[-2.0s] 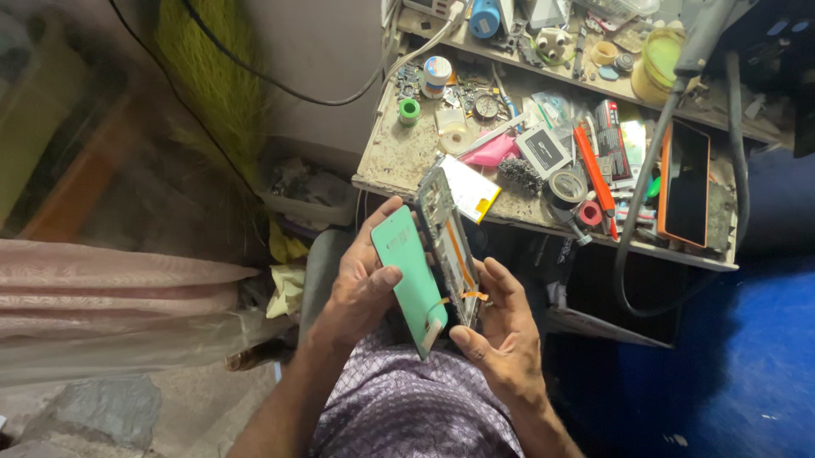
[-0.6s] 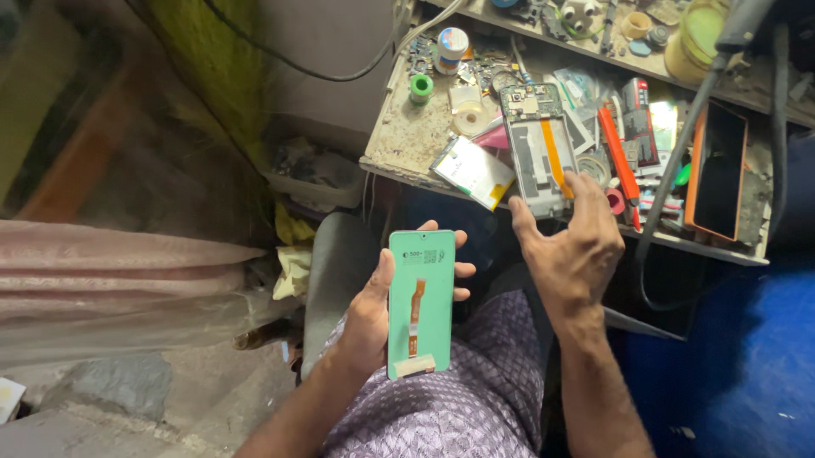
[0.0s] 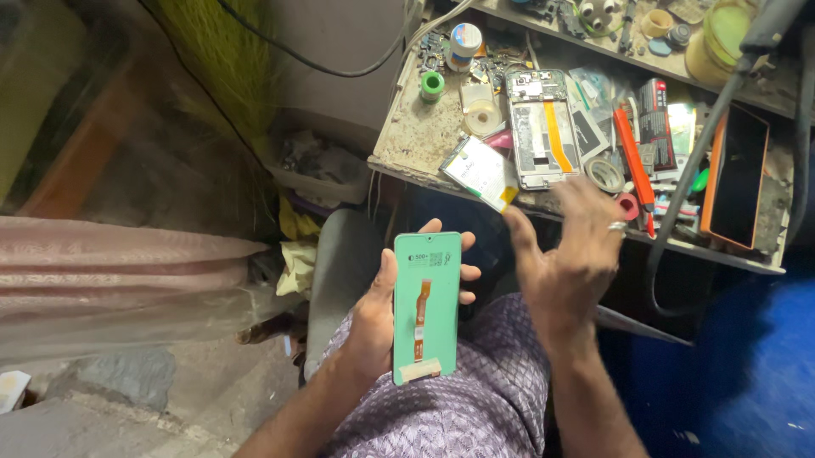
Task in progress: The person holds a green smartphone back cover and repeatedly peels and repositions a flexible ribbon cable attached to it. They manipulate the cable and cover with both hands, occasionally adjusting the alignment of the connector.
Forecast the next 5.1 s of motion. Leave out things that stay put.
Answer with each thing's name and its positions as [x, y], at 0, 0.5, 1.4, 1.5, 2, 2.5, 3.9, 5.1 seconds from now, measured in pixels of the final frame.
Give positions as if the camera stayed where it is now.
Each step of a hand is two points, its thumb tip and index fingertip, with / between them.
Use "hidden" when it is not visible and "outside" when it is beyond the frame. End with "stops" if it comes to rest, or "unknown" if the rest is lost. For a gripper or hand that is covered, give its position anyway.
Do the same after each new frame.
green phone panel with ribbon cable: [427, 307] [436, 349] [439, 357] [440, 353] [426, 368] [413, 314] [395, 324] [406, 347]
left hand: [384, 247]/[441, 221] [409, 289]/[462, 276] [413, 294]/[468, 282] [415, 283]/[473, 276] [409, 296]/[472, 325] [376, 337]/[378, 309] [349, 320]/[336, 264] [414, 327]/[412, 333]
right hand: [505, 209]/[558, 185] [472, 298]/[471, 284] [472, 310]/[472, 296] [485, 302]/[482, 278] [479, 315]/[468, 300] [485, 317]/[470, 297] [471, 339]/[453, 326] [460, 323]/[444, 299]

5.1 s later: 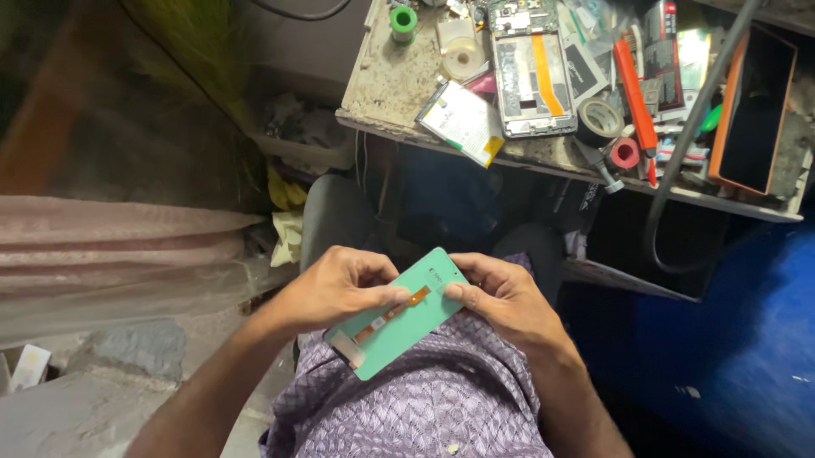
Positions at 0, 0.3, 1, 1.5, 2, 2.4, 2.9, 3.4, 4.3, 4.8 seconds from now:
green phone panel with ribbon cable: [397, 313] [400, 318] [396, 330] [399, 331] [397, 339] [397, 340] [393, 346] [373, 362] stops
left hand: [403, 294]/[403, 299] [408, 296]/[417, 298] [379, 295]/[405, 303] [384, 305]/[407, 308] [381, 309]/[404, 315] [380, 312]/[403, 318] [378, 316]/[401, 321] [367, 330]/[391, 337] [368, 332]/[388, 344] [366, 328]/[389, 336]
right hand: [453, 287]/[437, 263] [463, 276]/[444, 256] [463, 284]/[446, 250] [465, 279]/[451, 248] [460, 279]/[444, 251] [460, 281]/[445, 254] [458, 291]/[443, 263] [447, 319]/[426, 298] stops

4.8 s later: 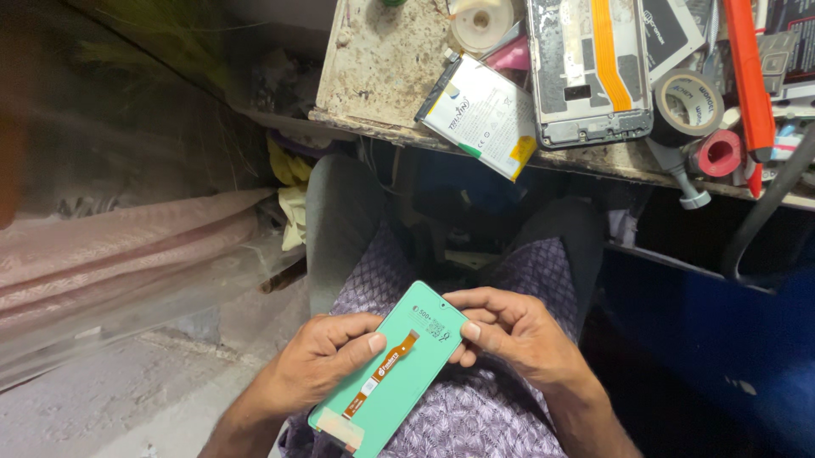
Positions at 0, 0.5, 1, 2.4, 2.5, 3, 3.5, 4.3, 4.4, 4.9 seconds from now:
green phone panel with ribbon cable: [388, 370] [390, 363] [387, 370] [433, 276] [432, 274] [442, 262] [401, 230] [387, 238] [374, 243] [359, 247]
left hand: [379, 339]/[406, 341] [379, 335]/[405, 335] [378, 338]/[404, 342] [411, 251]/[440, 255] [411, 253]/[442, 255] [415, 248]/[441, 247] [369, 233]/[387, 232] [370, 257]/[375, 234] [362, 266]/[357, 239] [351, 272]/[344, 243]
right hand: [469, 325]/[444, 301] [470, 328]/[446, 301] [465, 320]/[441, 299] [476, 212]/[462, 202] [478, 212]/[463, 202] [478, 194]/[465, 180] [476, 241]/[447, 239] [476, 235]/[455, 227] [462, 255]/[445, 239] [432, 292]/[418, 263]

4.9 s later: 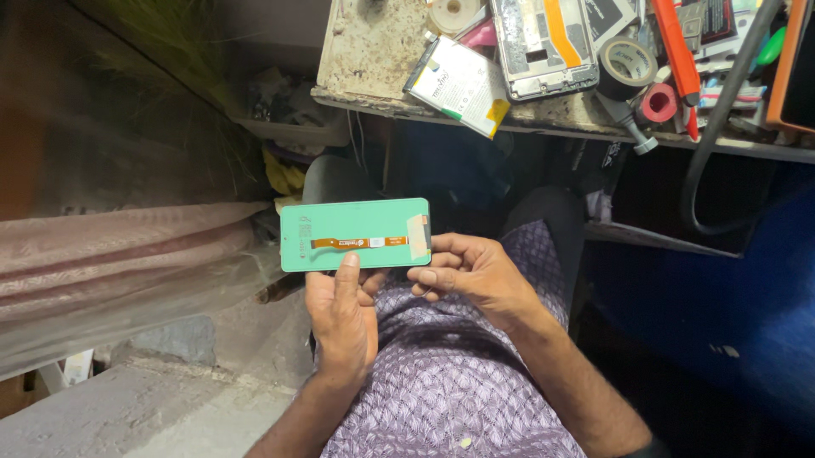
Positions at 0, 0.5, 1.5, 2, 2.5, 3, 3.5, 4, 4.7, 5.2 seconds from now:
green phone panel with ribbon cable: [355, 234] [353, 233] [360, 243] [381, 263] [377, 311] [379, 320] [383, 316] stops
left hand: [349, 257]/[341, 232] [344, 257]/[337, 231] [356, 269]/[354, 244] [339, 290]/[363, 282] [361, 289]/[375, 286] [361, 296]/[379, 291] [364, 296]/[381, 292] stops
right hand: [426, 272]/[412, 249] [432, 273]/[416, 243] [432, 256]/[417, 254] [445, 255]/[438, 264] [422, 281]/[417, 291] [427, 288]/[420, 294] [430, 287]/[424, 294] [430, 286]/[423, 290] [426, 293]/[419, 288] [431, 286]/[420, 281]

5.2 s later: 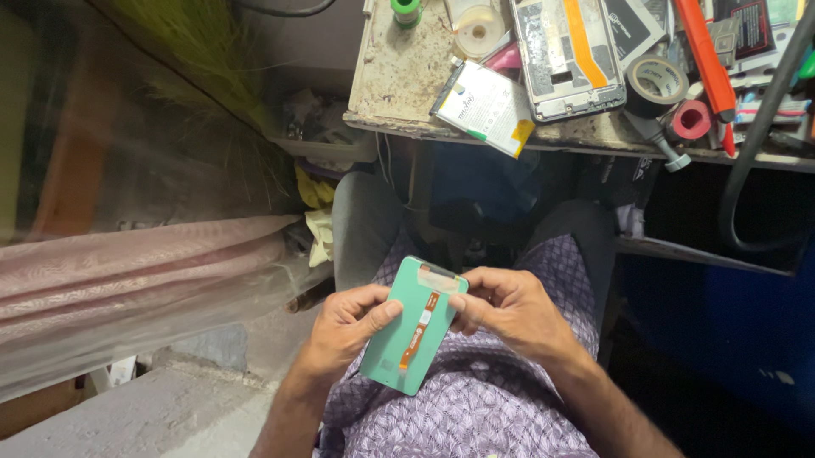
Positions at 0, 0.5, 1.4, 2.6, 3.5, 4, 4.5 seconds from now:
green phone panel with ribbon cable: [413, 324] [425, 302] [424, 307] [443, 289] [454, 305] stops
left hand: [393, 307]/[409, 303] [401, 299]/[413, 277] [401, 303]/[411, 283] [444, 315]/[444, 254] [439, 270]/[447, 244] [449, 267]/[450, 244] [439, 272]/[441, 251]
right hand: [457, 300]/[446, 295] [467, 270]/[454, 270] [466, 273]/[453, 275] [476, 256]/[458, 256] [483, 266]/[465, 267] stops

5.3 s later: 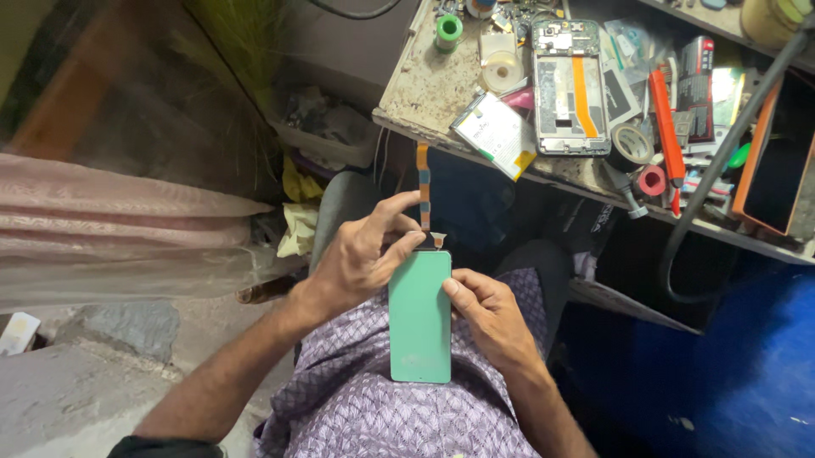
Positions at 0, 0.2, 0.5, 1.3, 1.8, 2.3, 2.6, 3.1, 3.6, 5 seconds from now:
green phone panel with ribbon cable: [420, 316] [419, 316] [422, 318] [434, 323] [431, 332] [430, 332] [431, 333] [432, 329] [431, 329] [424, 338]
left hand: [422, 240]/[420, 192] [412, 245]/[406, 194] [411, 247]/[398, 203] [439, 275]/[438, 257] [431, 285]/[421, 274] [430, 291]/[417, 273] [429, 293]/[430, 264] [424, 286]/[429, 259] [414, 288]/[415, 275] [404, 300]/[402, 288]
right hand: [449, 282]/[431, 285] [452, 275]/[415, 272] [461, 275]/[398, 285] [465, 280]/[420, 288] [453, 295]/[404, 288] [453, 293]/[403, 290] [457, 295]/[409, 286] [456, 293]/[408, 286] [457, 294]/[404, 288] [451, 302]/[400, 296]

